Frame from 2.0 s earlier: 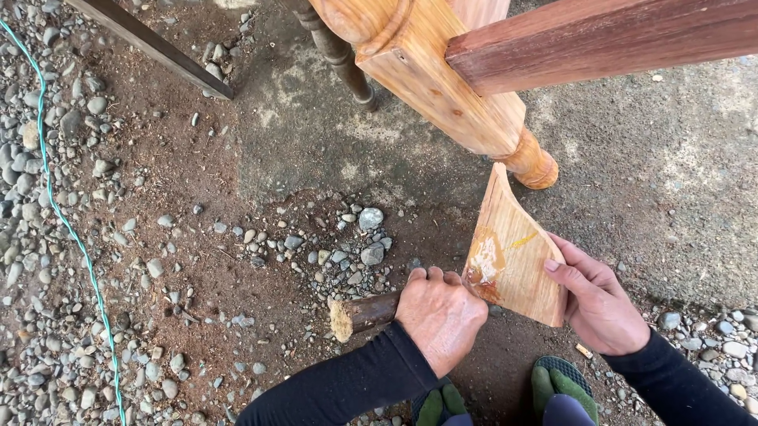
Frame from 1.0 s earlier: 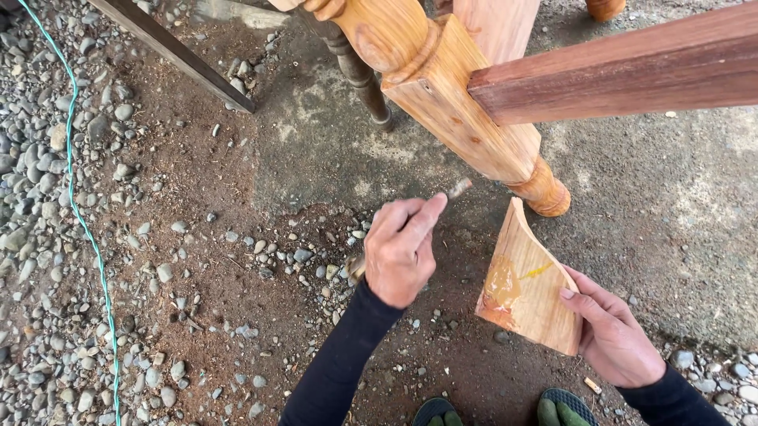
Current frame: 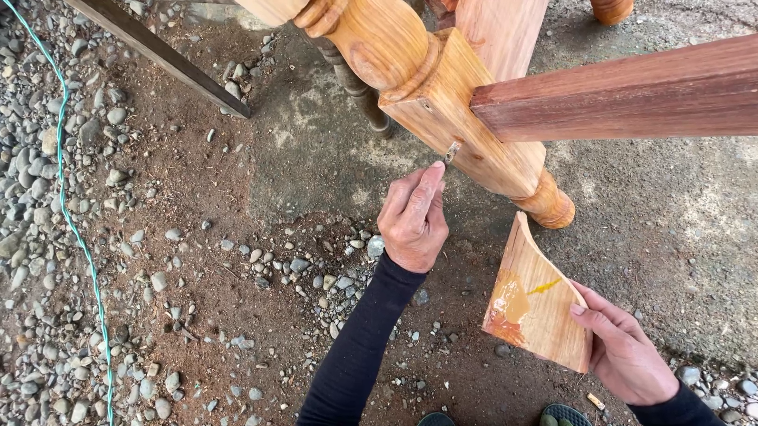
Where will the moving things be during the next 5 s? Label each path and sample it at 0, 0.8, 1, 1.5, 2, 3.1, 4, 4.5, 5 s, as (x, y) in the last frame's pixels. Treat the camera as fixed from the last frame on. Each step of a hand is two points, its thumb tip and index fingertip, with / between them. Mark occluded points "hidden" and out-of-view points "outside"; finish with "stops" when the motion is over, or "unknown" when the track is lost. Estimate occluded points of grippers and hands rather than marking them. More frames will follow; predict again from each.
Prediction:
wooden-handled chisel: (417, 205) (421, 202) (423, 205) (392, 231) (388, 229) (377, 224) (362, 215) (398, 207) (393, 182)
left hand: (438, 183)/(437, 161) (442, 183)/(443, 161) (446, 185)/(447, 164) (426, 200)/(440, 177) (434, 202)/(437, 172) (431, 188)/(426, 160) (392, 178)/(398, 156) (405, 188)/(405, 160) (407, 161)/(406, 135)

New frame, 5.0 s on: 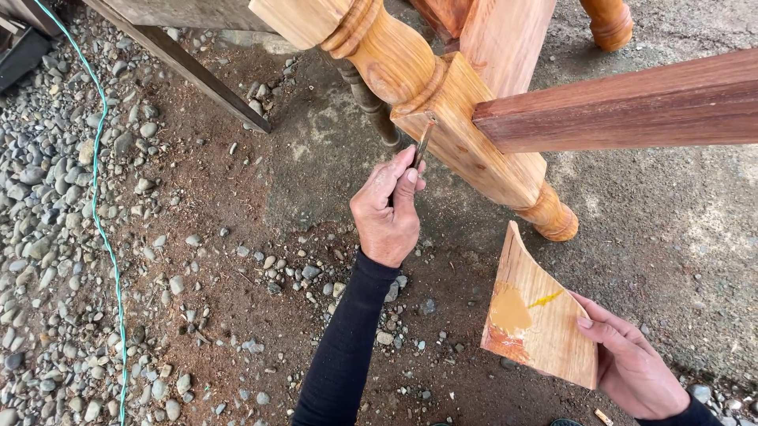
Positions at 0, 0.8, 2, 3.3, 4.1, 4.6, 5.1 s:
wooden-handled chisel: (400, 189) (404, 188) (380, 289) (398, 330) (392, 212) (391, 192) (391, 180)
curved wooden board with putty: (534, 314) (538, 318) (535, 303) (503, 299) (489, 254) (497, 254) (501, 254)
left hand: (414, 170)/(413, 146) (421, 161)/(415, 145) (440, 290)/(455, 270) (453, 346)/(447, 348) (408, 202)/(413, 173) (404, 191)/(424, 156) (402, 181)/(424, 148)
right hand: (585, 319)/(562, 298) (589, 326)/(567, 303) (591, 312)/(564, 287) (540, 307)/(520, 278) (538, 233)/(507, 215) (546, 234)/(517, 208) (552, 233)/(522, 213)

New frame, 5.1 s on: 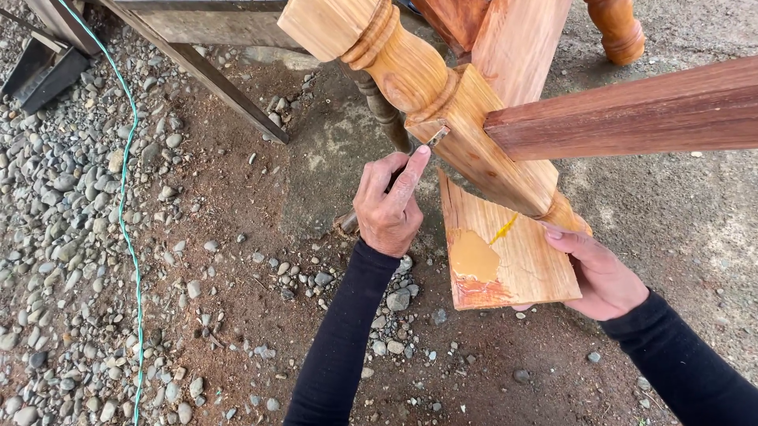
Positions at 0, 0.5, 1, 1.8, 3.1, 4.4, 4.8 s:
wooden-handled chisel: (392, 180) (388, 169) (383, 156) (368, 192) (338, 201) (370, 308) (398, 330)
curved wooden board with putty: (502, 254) (504, 259) (507, 264) (511, 263) (511, 269) (515, 299) (523, 313)
left hand: (404, 181)/(423, 148) (402, 173)/(422, 144) (399, 162)/(423, 139) (409, 181)/(432, 152) (404, 169)/(401, 142) (371, 280)/(374, 266) (391, 302)/(402, 291)
right hand: (552, 233)/(524, 214) (555, 237)/(525, 218) (560, 242)/(523, 228) (565, 240)/(529, 228) (563, 245)/(527, 231) (568, 278)/(529, 272) (572, 296)/(537, 284)

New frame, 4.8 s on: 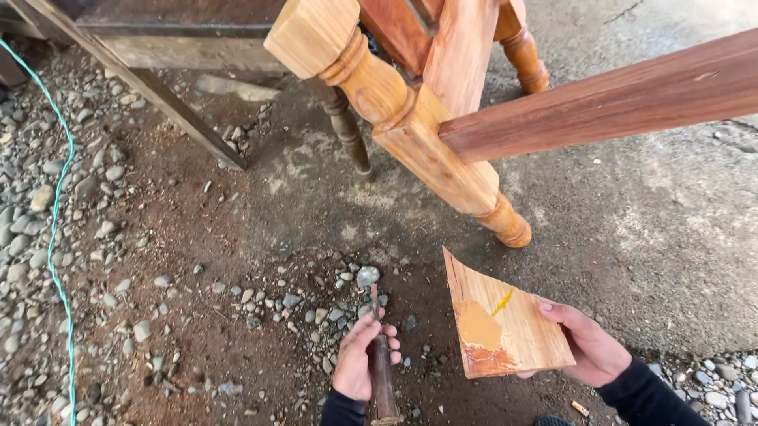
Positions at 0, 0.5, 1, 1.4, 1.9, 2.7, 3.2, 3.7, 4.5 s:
wooden-handled chisel: (380, 353) (381, 346) (372, 337) (312, 331) (231, 269) (247, 104) outside outside outside
curved wooden board with putty: (501, 324) (501, 314) (519, 296) (495, 264) (413, 145) outside (436, 3) outside outside
left hand: (372, 323)/(382, 312) (374, 329)/(381, 308) (369, 327)/(374, 298) (305, 320)/(316, 292) (223, 258)/(246, 239) (252, 91)/(254, 82) outside outside outside
right hand: (545, 304)/(510, 297) (551, 297)/(509, 285) (583, 285)/(539, 273) (558, 253)/(513, 242) (475, 119)/(436, 122) outside outside outside outside

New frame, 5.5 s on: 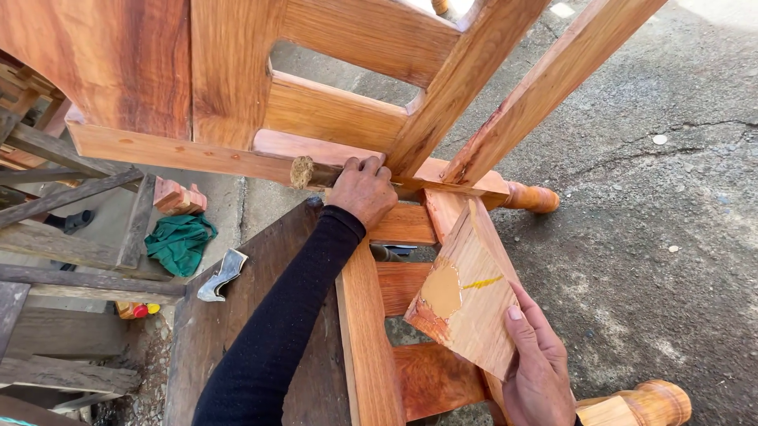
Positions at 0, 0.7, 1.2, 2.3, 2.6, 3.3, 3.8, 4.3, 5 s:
wooden-handled chisel: (349, 178) (350, 179) (350, 179) (347, 195) (352, 197) (350, 198) (346, 201) (350, 205) (352, 204)
curved wooden board with putty: (467, 296) (466, 298) (466, 297) (463, 301) (459, 301) (460, 301) (459, 303) stops
right hand: (518, 310)/(506, 286) (520, 313)/(511, 286) (522, 314)/(512, 286) (515, 316)/(505, 288) (510, 315)/(500, 287) (513, 316)/(502, 286) (510, 316)/(501, 288) (506, 319)/(499, 288) (503, 319)/(495, 291)

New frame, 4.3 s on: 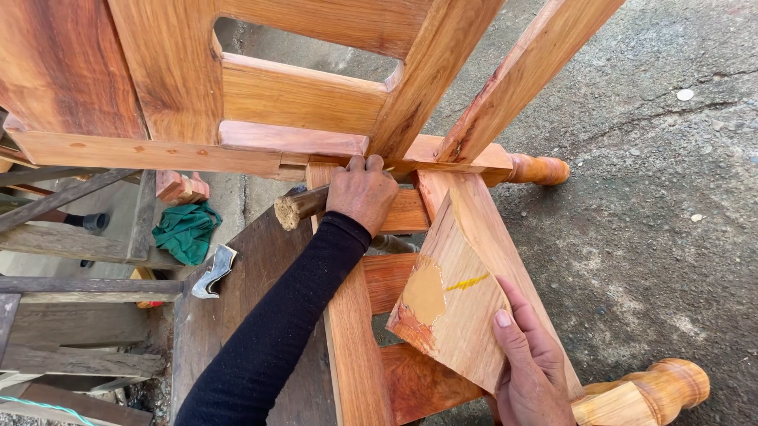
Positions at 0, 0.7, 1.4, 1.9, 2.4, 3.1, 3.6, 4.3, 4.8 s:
wooden-handled chisel: (338, 194) (339, 193) (339, 197) (328, 178) (328, 192) (330, 182) (324, 177) (312, 196) (350, 228)
left hand: (377, 187)/(374, 186) (376, 186)/(372, 186) (376, 186)/(372, 187) (369, 176)/(366, 178) (369, 186)/(366, 186) (372, 179)/(368, 182) (367, 176)/(364, 180) (359, 189)/(360, 182) (359, 219)/(367, 191)

